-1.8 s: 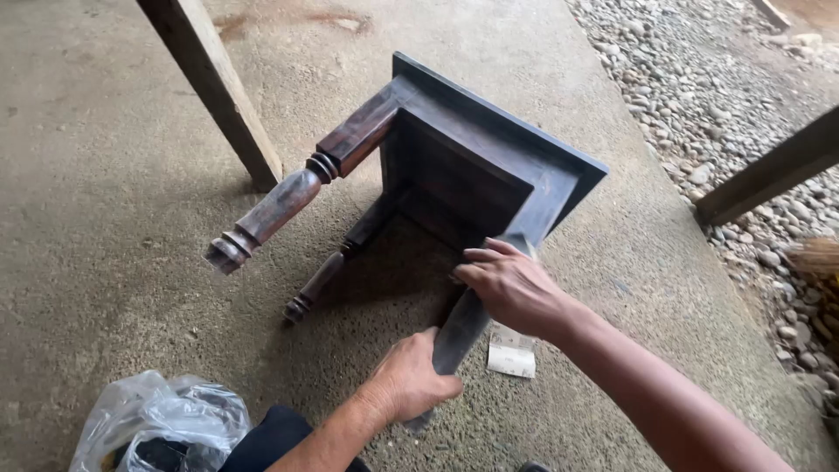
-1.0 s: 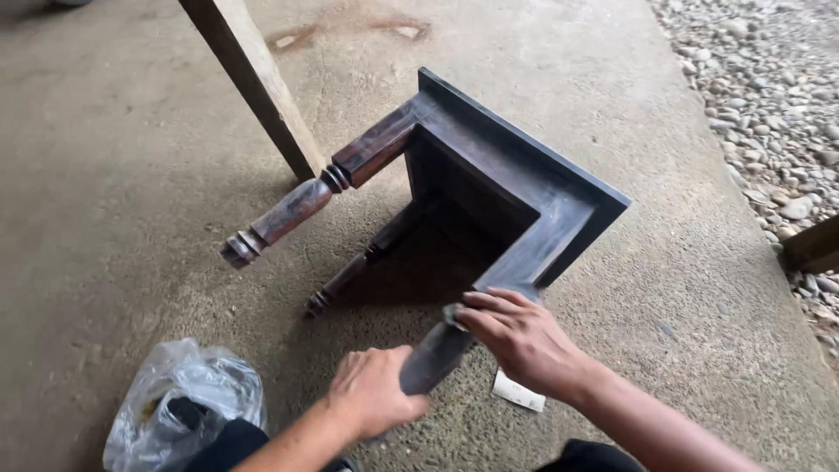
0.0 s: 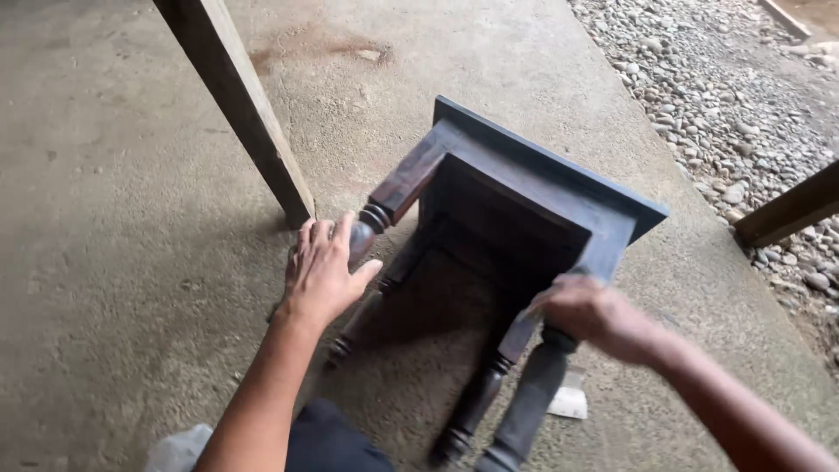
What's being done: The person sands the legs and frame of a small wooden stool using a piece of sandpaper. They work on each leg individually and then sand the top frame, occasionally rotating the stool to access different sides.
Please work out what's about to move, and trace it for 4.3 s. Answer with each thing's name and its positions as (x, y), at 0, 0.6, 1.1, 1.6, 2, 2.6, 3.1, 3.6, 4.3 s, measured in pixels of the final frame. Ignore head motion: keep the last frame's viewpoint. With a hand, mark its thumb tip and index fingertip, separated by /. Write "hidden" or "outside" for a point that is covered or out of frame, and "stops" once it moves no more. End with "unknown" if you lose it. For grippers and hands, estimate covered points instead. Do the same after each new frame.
folded dark gray sandpaper: (551, 296) (452, 182) (414, 198) (434, 183) (427, 164) (392, 183) (424, 160) (410, 182) (392, 212)
left hand: (377, 264)/(347, 209) (352, 242)/(335, 206) (343, 240)/(339, 220) (343, 236)/(339, 215) (344, 240)/(336, 217) (340, 235)/(334, 211) (339, 242)/(330, 219) stops
right hand: (548, 321)/(531, 313) (458, 187)/(452, 177) (412, 197)/(417, 183) (434, 177)/(436, 168) (415, 177)/(424, 159) (387, 206)/(393, 183) (414, 181)/(420, 160) (402, 196)/(413, 173) (386, 222)/(396, 203)

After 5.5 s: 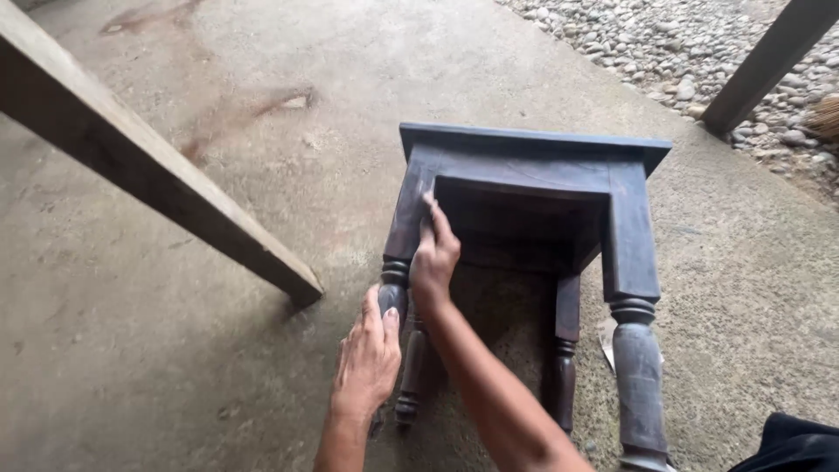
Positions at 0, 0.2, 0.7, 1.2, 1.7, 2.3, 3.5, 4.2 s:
folded dark gray sandpaper: (426, 199) (416, 239) (400, 170) (475, 151) (501, 154) (596, 198) (485, 188) (661, 183)
left hand: (391, 309)/(372, 285) (389, 310)/(372, 288) (415, 314)/(381, 284) (426, 304)/(391, 285) (426, 305)/(393, 287) (418, 306)/(388, 288) stops
right hand: (426, 218)/(425, 196) (419, 262)/(416, 235) (407, 180)/(381, 172) (503, 203)/(474, 200) (508, 208)/(484, 200) (564, 206)/(568, 179) (464, 187)/(477, 164) (618, 190)/(630, 167)

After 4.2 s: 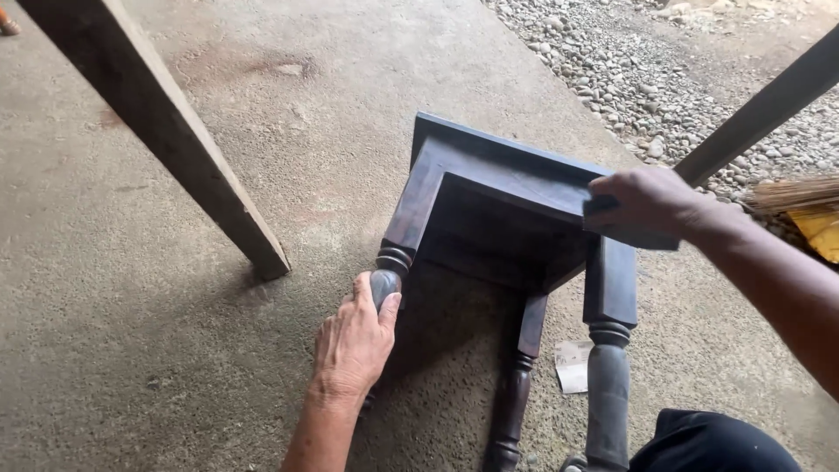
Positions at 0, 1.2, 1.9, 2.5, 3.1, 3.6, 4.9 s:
folded dark gray sandpaper: (629, 228) (563, 272) (536, 355) (430, 213) (419, 202) (532, 204) (468, 213)
right hand: (591, 227)/(605, 209) (572, 266)/(586, 264) (546, 335)/(530, 330) (424, 220)/(426, 208) (419, 200)/(416, 190) (525, 248)/(504, 231) (451, 195)/(462, 184)

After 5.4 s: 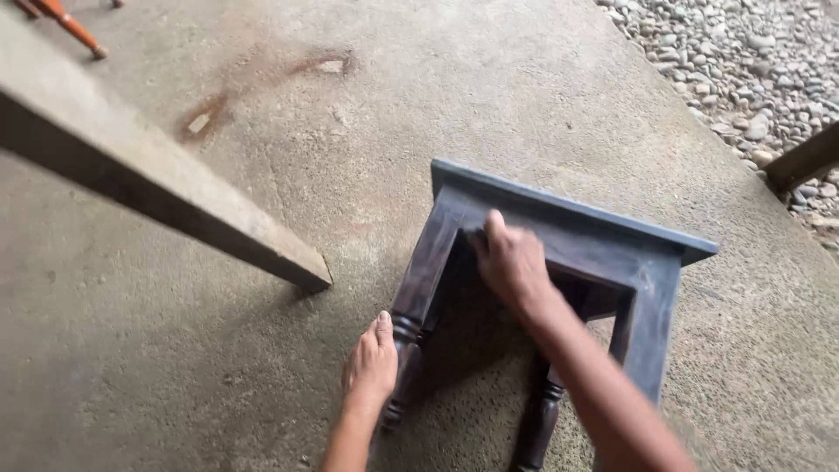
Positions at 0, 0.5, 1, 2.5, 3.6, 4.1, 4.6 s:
folded dark gray sandpaper: (482, 240) (445, 249) (440, 263) (559, 279) (442, 225) (447, 276) (420, 321)
left hand: (384, 315)/(382, 322) (381, 320)/(382, 334) (380, 320)/(384, 337) (377, 329)/(379, 356) (375, 349)/(373, 336) (382, 362)/(364, 342) (421, 452)/(383, 405)
right hand: (471, 233)/(491, 231) (436, 270)/(449, 244) (443, 277)/(448, 244) (590, 311)/(549, 308) (441, 251)/(422, 228) (448, 290)/(427, 273) (409, 353)/(394, 337)

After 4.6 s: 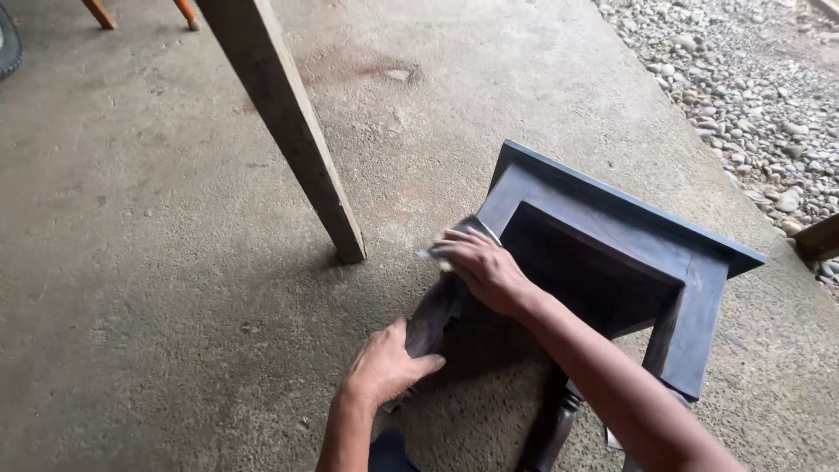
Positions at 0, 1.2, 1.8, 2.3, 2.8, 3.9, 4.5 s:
folded dark gray sandpaper: (461, 240) (445, 259) (436, 261) (454, 284) (479, 285) (427, 288) (431, 335)
left hand: (436, 363)/(403, 325) (427, 371)/(410, 346) (424, 365)/(407, 348) (421, 365)/(408, 348) (419, 400)/(401, 365) (409, 410)/(403, 382) (400, 412)/(403, 375)
right hand: (445, 267)/(434, 251) (427, 284)/(417, 272) (431, 286)/(418, 270) (453, 305)/(436, 282) (485, 303)/(467, 282) (423, 298)/(415, 280) (429, 357)/(437, 324)

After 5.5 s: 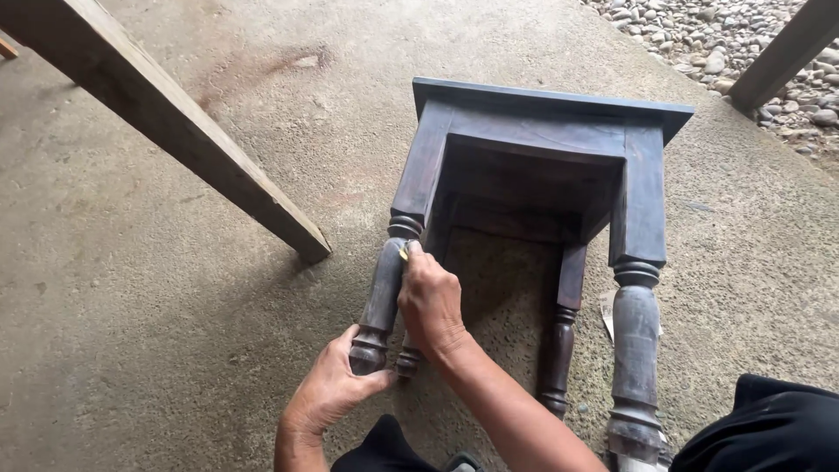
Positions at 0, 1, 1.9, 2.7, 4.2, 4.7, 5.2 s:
folded dark gray sandpaper: (406, 253) (402, 308) (394, 296) (422, 264) (319, 298) (411, 234) (424, 232)
left hand: (391, 380)/(382, 346) (390, 375)/(381, 338) (380, 378)/(378, 344) (386, 376)/(371, 342) (279, 304)/(322, 295) (405, 246)/(396, 245) (411, 258)/(408, 225)
right hand: (416, 266)/(411, 249) (403, 330)/(388, 288) (391, 317)/(383, 286) (418, 276)/(406, 266) (334, 261)/(329, 266) (609, 191)/(625, 155) (607, 195)/(616, 177)

